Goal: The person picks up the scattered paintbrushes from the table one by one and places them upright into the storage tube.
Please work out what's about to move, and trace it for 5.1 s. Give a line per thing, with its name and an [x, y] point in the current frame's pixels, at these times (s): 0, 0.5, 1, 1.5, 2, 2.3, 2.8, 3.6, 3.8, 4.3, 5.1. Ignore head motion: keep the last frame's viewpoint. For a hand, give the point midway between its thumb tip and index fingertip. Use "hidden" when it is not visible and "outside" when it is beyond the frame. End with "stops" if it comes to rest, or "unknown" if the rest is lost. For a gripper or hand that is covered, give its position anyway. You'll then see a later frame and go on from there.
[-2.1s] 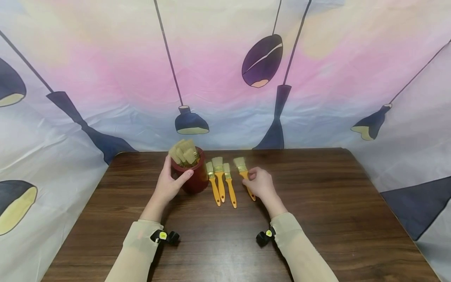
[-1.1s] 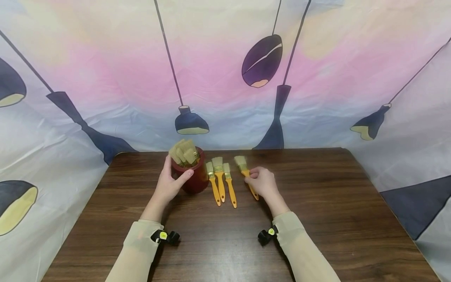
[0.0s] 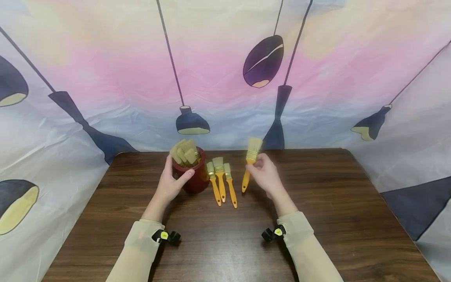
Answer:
wide paintbrush with orange handle: [249, 164] [236, 154] [218, 132] [198, 127] [192, 152] [194, 154] hidden hidden hidden hidden hidden
narrow paintbrush with orange handle: [230, 184] [230, 184] [230, 184] [230, 184] [230, 184] [230, 184] [230, 184] [230, 184] [230, 184] [234, 185] [246, 176]
right hand: [243, 163] [230, 150] [212, 127] [193, 124] [188, 150] [194, 146] [189, 146] [217, 163] [223, 173] [227, 181] [238, 175]

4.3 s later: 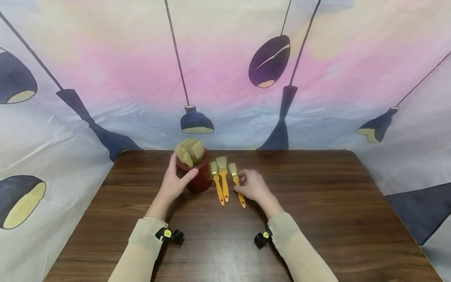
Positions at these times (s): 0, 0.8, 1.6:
narrow paintbrush with orange handle: [237, 185] [249, 177] [209, 134]
right hand: [231, 181] [242, 175] [203, 134]

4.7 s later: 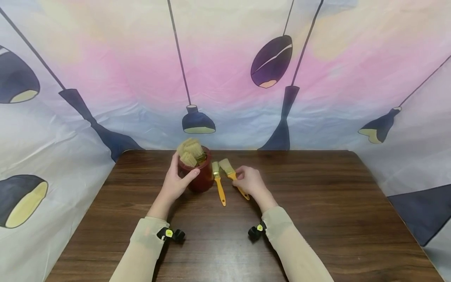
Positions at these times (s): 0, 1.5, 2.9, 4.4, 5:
wide paintbrush with orange handle: [235, 179] [220, 134] [197, 155] hidden hidden
right hand: [229, 178] [212, 134] [197, 154] [214, 177] [219, 181]

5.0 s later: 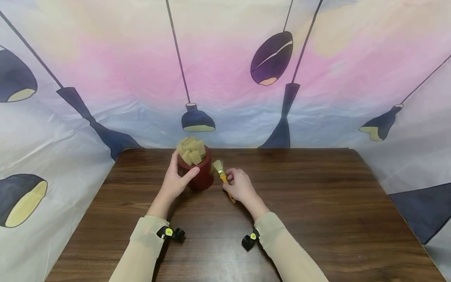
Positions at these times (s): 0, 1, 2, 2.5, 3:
narrow paintbrush with orange handle: [225, 180] [239, 171] [213, 130] [203, 148] [199, 155]
right hand: [218, 180] [232, 172] [206, 131] [196, 150] [195, 150]

